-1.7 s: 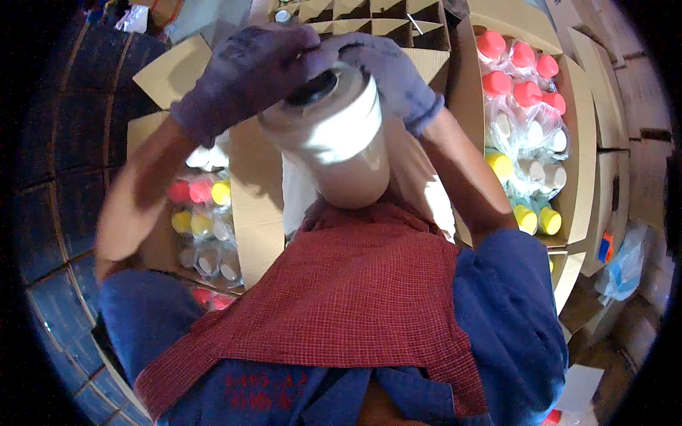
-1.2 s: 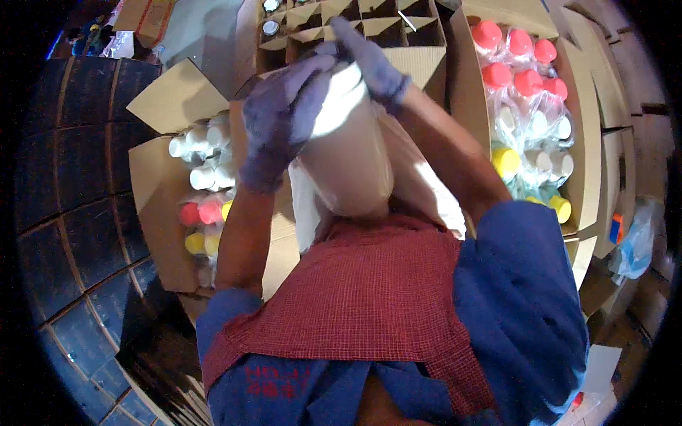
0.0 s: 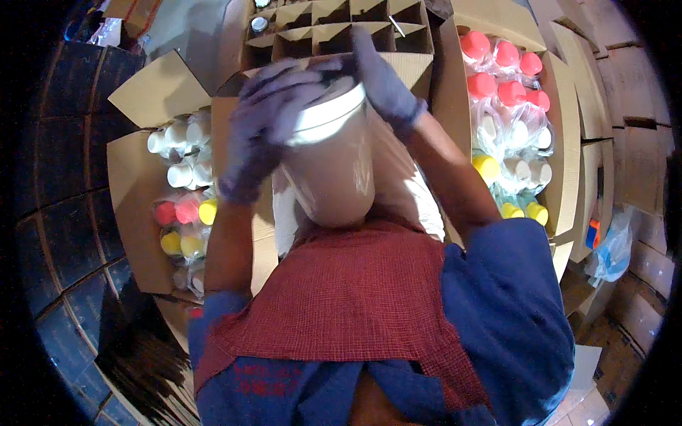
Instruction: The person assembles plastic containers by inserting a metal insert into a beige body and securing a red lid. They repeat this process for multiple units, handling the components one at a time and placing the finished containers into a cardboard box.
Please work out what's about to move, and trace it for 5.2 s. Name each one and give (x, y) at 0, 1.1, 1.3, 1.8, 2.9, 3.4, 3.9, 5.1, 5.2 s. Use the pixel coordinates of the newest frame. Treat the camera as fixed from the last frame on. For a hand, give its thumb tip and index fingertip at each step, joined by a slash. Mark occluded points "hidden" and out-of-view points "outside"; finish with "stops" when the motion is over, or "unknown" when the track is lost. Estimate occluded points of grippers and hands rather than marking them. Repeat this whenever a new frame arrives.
beige plastic flask body with black base plug: (328, 149) (358, 174) (364, 161) (377, 166) (404, 127) (405, 124) (350, 119) (392, 154) (392, 155)
left hand: (286, 106)/(302, 88) (364, 124)/(365, 107) (305, 147)/(311, 128) (341, 136)/(347, 107) (349, 151)/(365, 124) (363, 148)/(387, 127) (370, 104)/(364, 81) (363, 98)/(384, 68) (354, 93)/(375, 68)
right hand: (343, 51)/(326, 52) (373, 17)/(318, 54) (388, 55)/(340, 69) (384, 49)/(352, 56) (330, 57)/(323, 63) (339, 65)/(329, 70) (279, 78)/(268, 86) (308, 35)/(294, 57) (313, 33)/(301, 54)

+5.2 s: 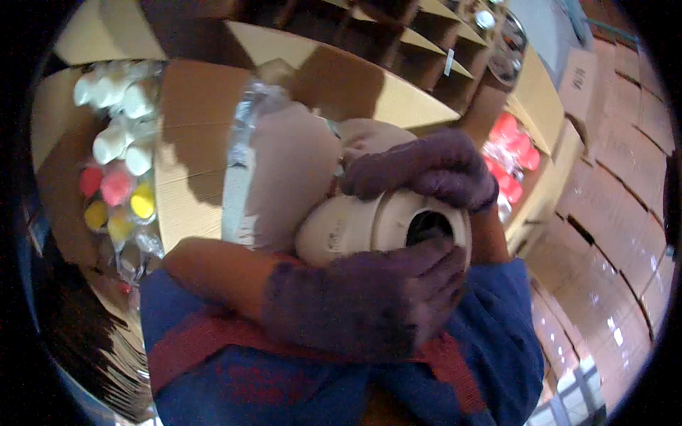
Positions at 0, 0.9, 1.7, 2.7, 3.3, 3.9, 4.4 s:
beige plastic flask body with black base plug: (373, 227) (369, 240) (376, 249) (366, 248) (380, 241) (369, 250) (384, 247)
dark metal pliers: hidden hidden (467, 298) (406, 367) (433, 345) (405, 354) (433, 331)
left hand: (417, 316)/(447, 285) (263, 103)/(255, 88) (367, 209)/(390, 195) (362, 253)/(381, 224) (421, 246)/(414, 239) (398, 276)/(421, 268) (414, 273)/(438, 261)
right hand: (422, 187)/(374, 182) (480, 61)/(491, 55) (482, 270)/(492, 247) (413, 361)/(400, 369) (443, 345)/(442, 337) (418, 352)/(416, 358) (428, 330)/(440, 325)

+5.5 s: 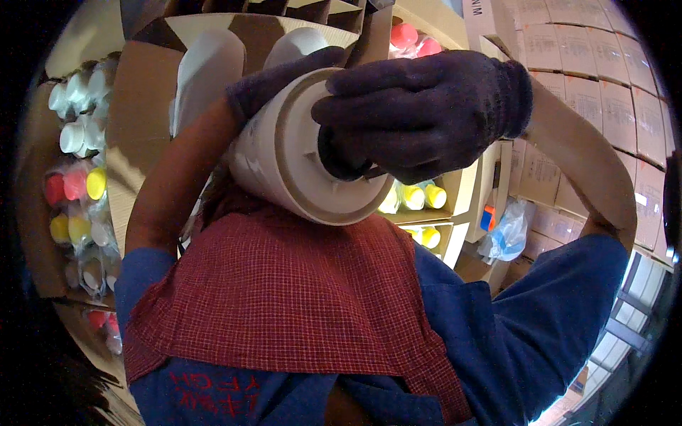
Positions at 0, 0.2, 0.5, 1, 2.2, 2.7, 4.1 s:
beige plastic flask body with black base plug: (304, 149) (306, 156) (304, 157) (298, 157) (295, 172) (288, 175) (308, 139)
dark metal pliers: (368, 168) hidden hidden hidden hidden (335, 244) (363, 162)
left hand: (333, 96)/(355, 82) (338, 99)/(360, 86) (337, 98)/(359, 86) (335, 100)/(358, 86) (346, 98)/(355, 100) (338, 108)/(351, 102) (337, 79)/(342, 80)
right hand: (387, 156)/(359, 140) (387, 151)/(361, 143) (377, 143)/(351, 147) (357, 148)/(310, 158) (344, 183)/(301, 201) (325, 168)/(280, 165) (352, 157)/(369, 148)

